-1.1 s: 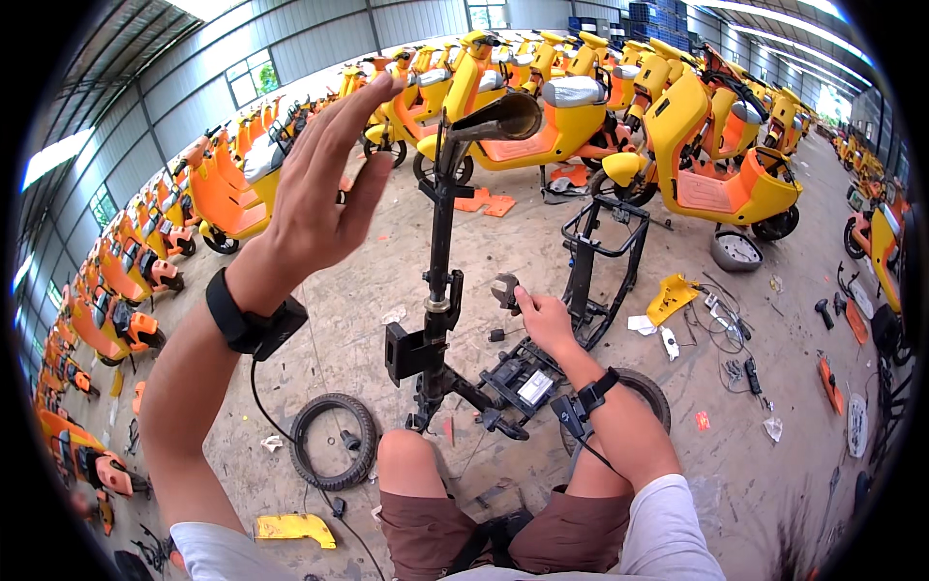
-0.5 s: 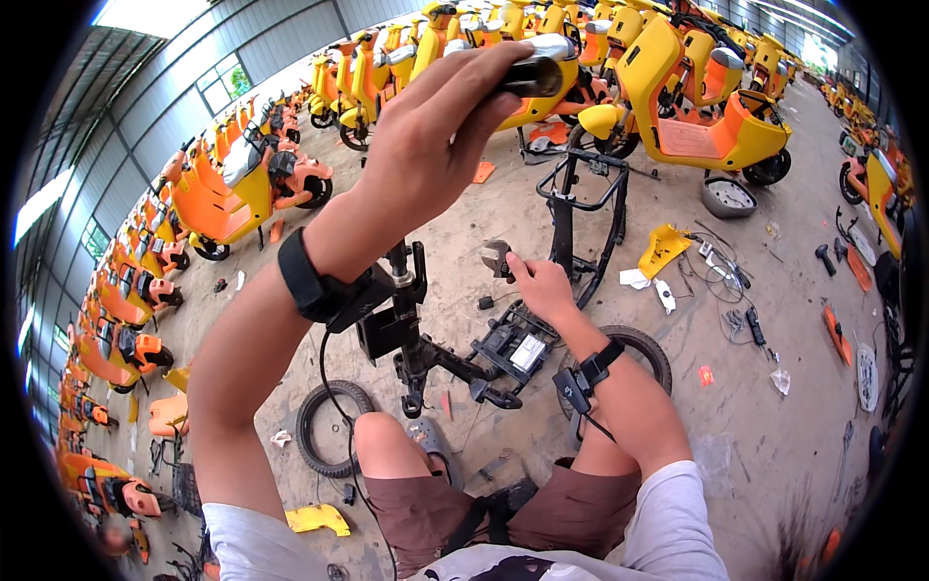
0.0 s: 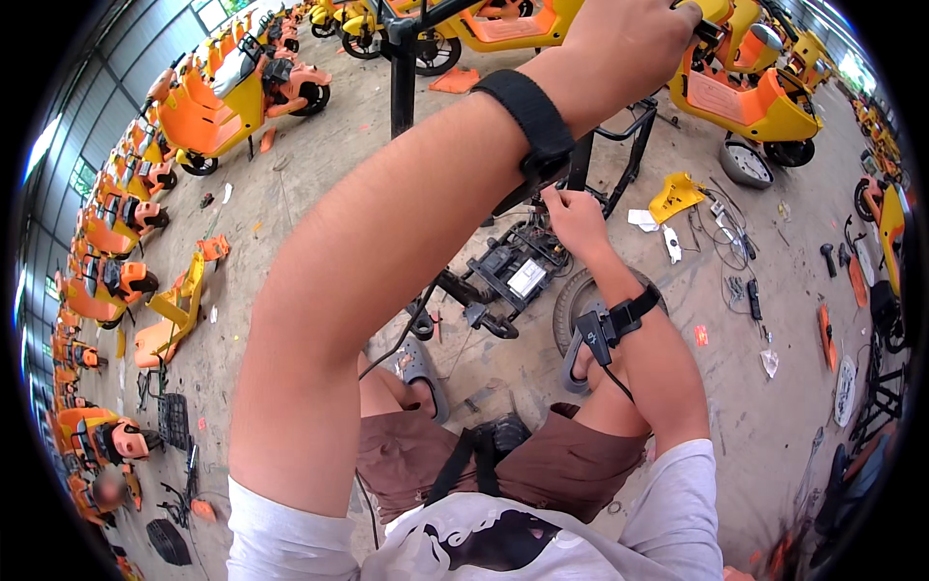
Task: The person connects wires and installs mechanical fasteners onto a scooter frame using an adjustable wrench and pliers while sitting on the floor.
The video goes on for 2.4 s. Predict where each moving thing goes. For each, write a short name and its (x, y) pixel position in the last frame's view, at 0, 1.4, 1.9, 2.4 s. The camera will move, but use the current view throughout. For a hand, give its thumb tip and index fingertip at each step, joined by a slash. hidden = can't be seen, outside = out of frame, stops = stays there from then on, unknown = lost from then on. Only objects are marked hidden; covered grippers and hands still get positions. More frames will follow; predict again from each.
adjustable wrench: (540, 202) (515, 203) hidden hidden
left hand: (688, 35)/(686, 18) (702, 53)/(679, 16) (721, 69)/(690, 22) (718, 59)/(689, 22)
right hand: (543, 184)/(547, 212) (522, 203)/(532, 220) (510, 214)/(526, 227) (505, 218)/(521, 230)

